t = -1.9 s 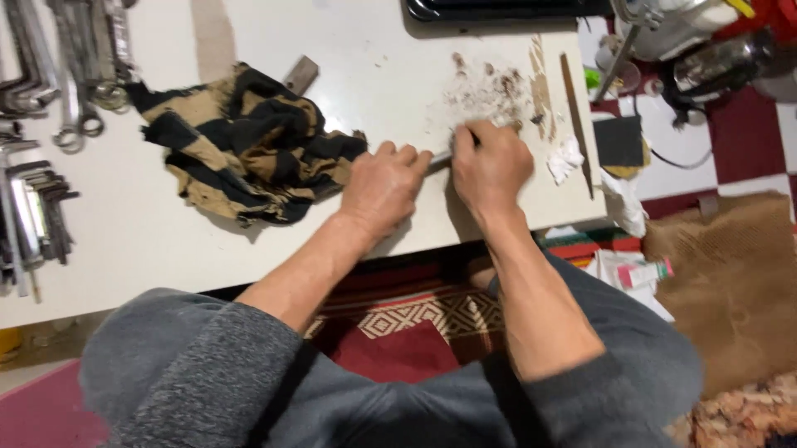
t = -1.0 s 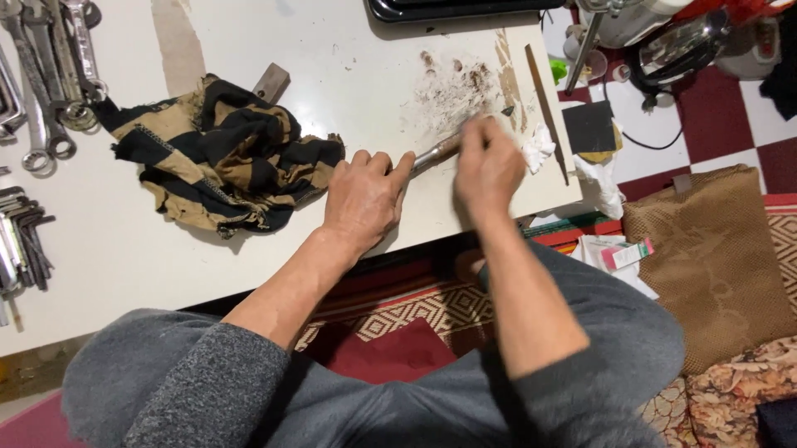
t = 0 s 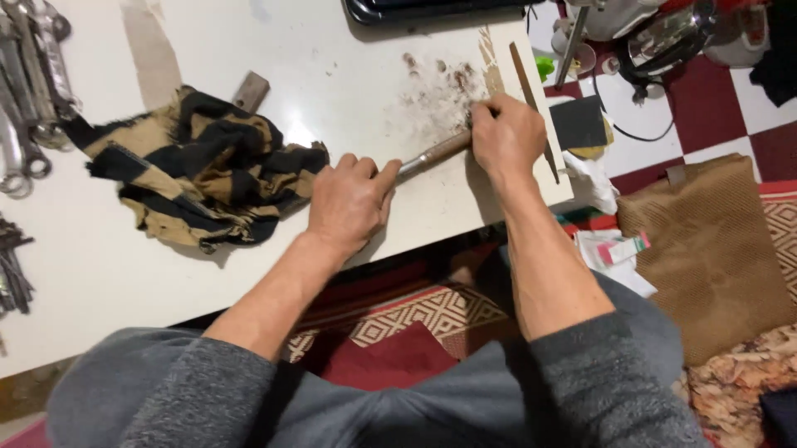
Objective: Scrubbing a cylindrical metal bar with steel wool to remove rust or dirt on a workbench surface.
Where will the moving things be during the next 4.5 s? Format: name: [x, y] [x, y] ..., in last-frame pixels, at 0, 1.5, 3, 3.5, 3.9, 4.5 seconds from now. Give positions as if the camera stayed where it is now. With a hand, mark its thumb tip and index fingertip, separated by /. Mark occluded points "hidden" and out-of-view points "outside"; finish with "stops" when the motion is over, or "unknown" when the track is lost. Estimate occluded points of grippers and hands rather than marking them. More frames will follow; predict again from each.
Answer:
steel wool pad: [479, 116] [440, 147] [458, 132] [461, 127] [477, 118] [468, 127]
left hand: [388, 179]/[395, 169] [385, 186]/[398, 178] [382, 188]/[394, 177] [384, 183]/[396, 176] [394, 188]/[398, 170] [384, 178]/[381, 189]
right hand: [476, 110]/[480, 113] [439, 148]/[441, 153] [457, 127]/[458, 138] [460, 121]/[461, 128] [470, 116]/[471, 116] [463, 126]/[464, 117]

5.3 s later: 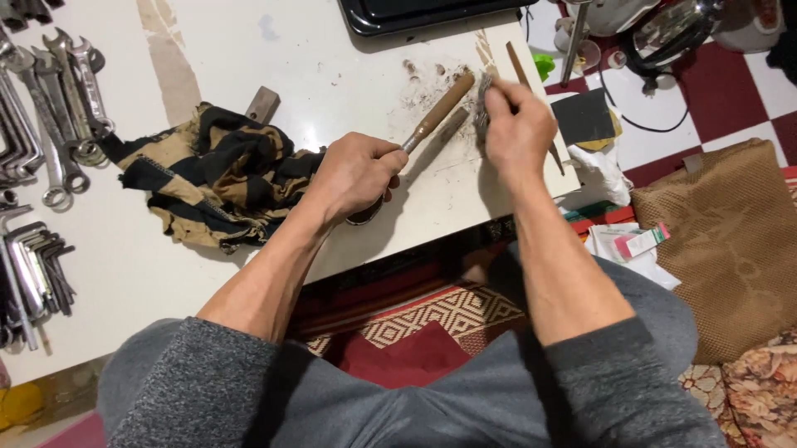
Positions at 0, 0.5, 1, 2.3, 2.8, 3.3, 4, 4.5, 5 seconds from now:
ratchet wrench with rusty handle: [410, 146] [402, 147] [400, 143] [383, 170] [372, 177] [372, 173] [374, 177] [375, 175] [369, 171]
steel wool pad: [484, 102] [476, 95] [449, 76] [499, 135] [467, 148] [432, 136] [435, 141] [462, 139] [438, 146]
left hand: [400, 158]/[403, 177] [395, 159]/[407, 172] [400, 147]/[415, 154] [387, 180]/[387, 184] [372, 179]/[358, 191] [373, 180]/[351, 190] [372, 184]/[347, 196] [374, 180]/[351, 192] [370, 178]/[348, 189]
right hand: [493, 95]/[492, 78] [485, 91]/[487, 72] [462, 91]/[458, 68] [500, 129]/[508, 102] [476, 158]/[474, 134] [444, 133]/[434, 129] [446, 133]/[439, 129] [471, 144]/[467, 131] [442, 154]/[443, 148]

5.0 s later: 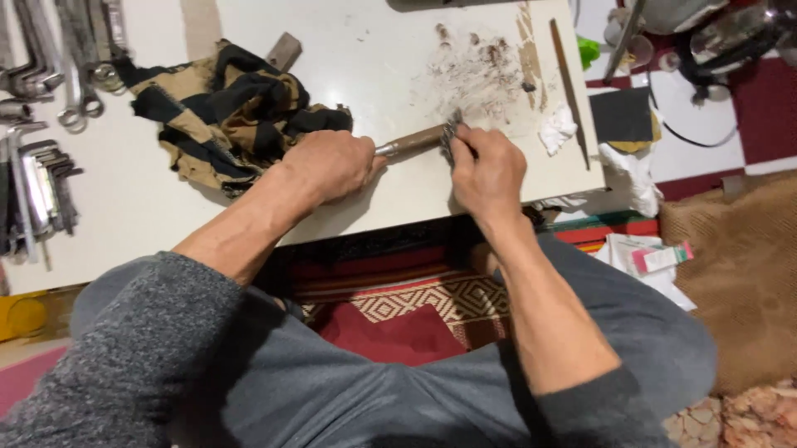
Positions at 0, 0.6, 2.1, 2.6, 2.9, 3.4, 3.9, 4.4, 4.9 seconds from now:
steel wool pad: [452, 137] [438, 121] [403, 139] [428, 143] [458, 137] [413, 136] [395, 140] [410, 149] [435, 135]
left hand: [378, 159]/[354, 167] [376, 157]/[353, 171] [374, 159]/[359, 172] [382, 161]/[364, 170] [377, 159]/[364, 172] [373, 159]/[360, 163] [378, 159]/[361, 169] [380, 165]/[368, 168] [385, 162]/[373, 164]
right hand: [454, 145]/[457, 139] [441, 118]/[442, 114] [400, 149]/[400, 147] [430, 149]/[429, 136] [465, 145]/[467, 123] [415, 136]/[415, 137] [399, 134]/[402, 138] [421, 145]/[421, 145] [444, 126]/[440, 123]

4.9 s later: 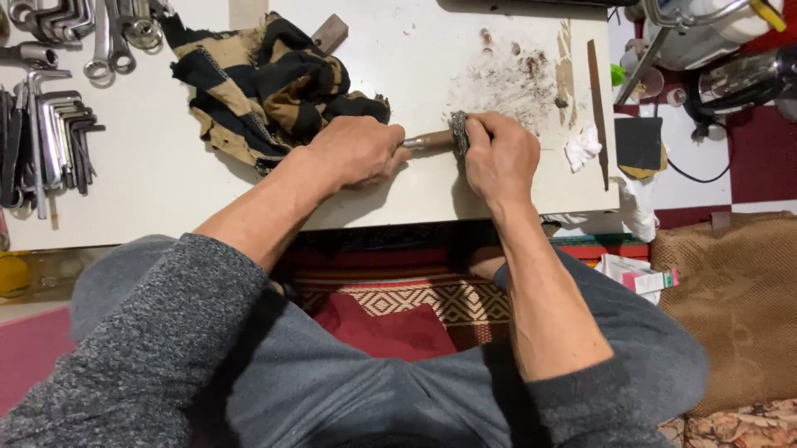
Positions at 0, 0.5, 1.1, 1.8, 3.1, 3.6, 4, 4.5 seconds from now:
steel wool pad: [460, 132] [477, 144] [480, 137] [468, 126] [416, 140] [461, 132] [477, 134] [480, 148]
left hand: [404, 151]/[391, 151] [409, 151]/[385, 157] [407, 154]/[381, 158] [411, 149]/[388, 157] [393, 165]/[386, 155] [400, 160]/[388, 157] [404, 161]/[387, 160] [410, 160]/[390, 158]
right hand: [472, 124]/[466, 121] [488, 142]/[485, 140] [489, 133]/[486, 139] [477, 119]/[476, 125] [417, 139]/[421, 138] [473, 125]/[468, 132] [485, 127]/[484, 133] [487, 145]/[489, 141]

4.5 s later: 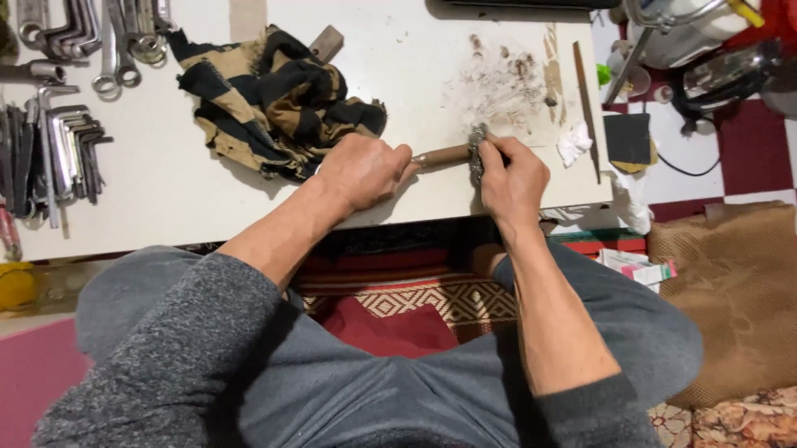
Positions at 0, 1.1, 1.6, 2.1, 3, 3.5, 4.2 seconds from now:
steel wool pad: [477, 151] [476, 138] [430, 145] [423, 140] [443, 147] [476, 137] [492, 156]
left hand: [410, 166]/[390, 165] [405, 164]/[399, 159] [383, 158]/[382, 160] [389, 152]/[382, 158] [388, 158]/[409, 141] [389, 157]/[407, 139] [398, 161]/[409, 144]
right hand: [483, 148]/[485, 144] [482, 133]/[483, 128] [435, 140]/[435, 139] [423, 137]/[429, 135] [449, 143]/[449, 134] [483, 130]/[481, 124] [496, 156]/[502, 145]

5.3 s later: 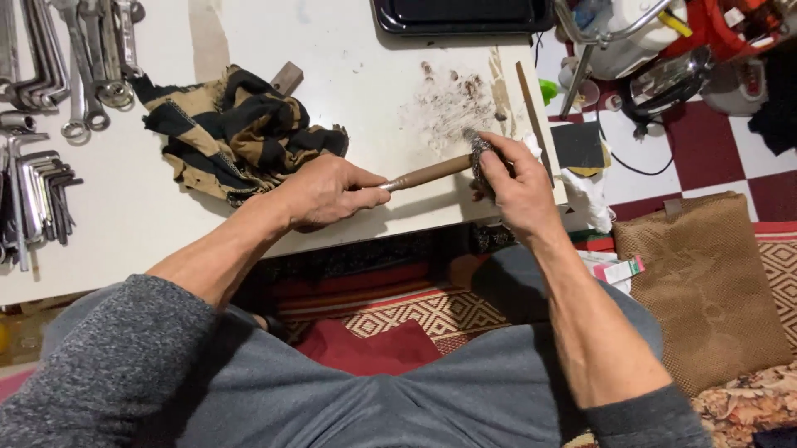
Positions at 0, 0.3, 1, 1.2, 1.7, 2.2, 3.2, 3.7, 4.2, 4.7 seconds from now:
ratchet wrench with rusty handle: [382, 188] [402, 190] [407, 174] [413, 173] [409, 184] [409, 196] [416, 190] [388, 164] [371, 124] [372, 120]
steel wool pad: [481, 162] [503, 141] [520, 133] [524, 121] [516, 128] [492, 126] [513, 89] [487, 99] [421, 133] [414, 136]
left hand: [383, 197]/[389, 188] [399, 195]/[411, 191] [404, 170]/[423, 184] [406, 167]/[427, 187] [398, 176]/[423, 199] [400, 188]/[421, 209] [416, 184]/[426, 194] [399, 168]/[399, 185] [412, 139]/[391, 144] [404, 132]/[391, 142]
right hand: [475, 159]/[471, 135] [495, 138]/[491, 129] [525, 104]/[513, 106] [542, 84]/[507, 85] [524, 92]/[499, 93] [495, 106]/[485, 124] [550, 37]/[521, 63] [516, 64]/[504, 85] [432, 88]/[412, 79] [420, 143]/[424, 111]

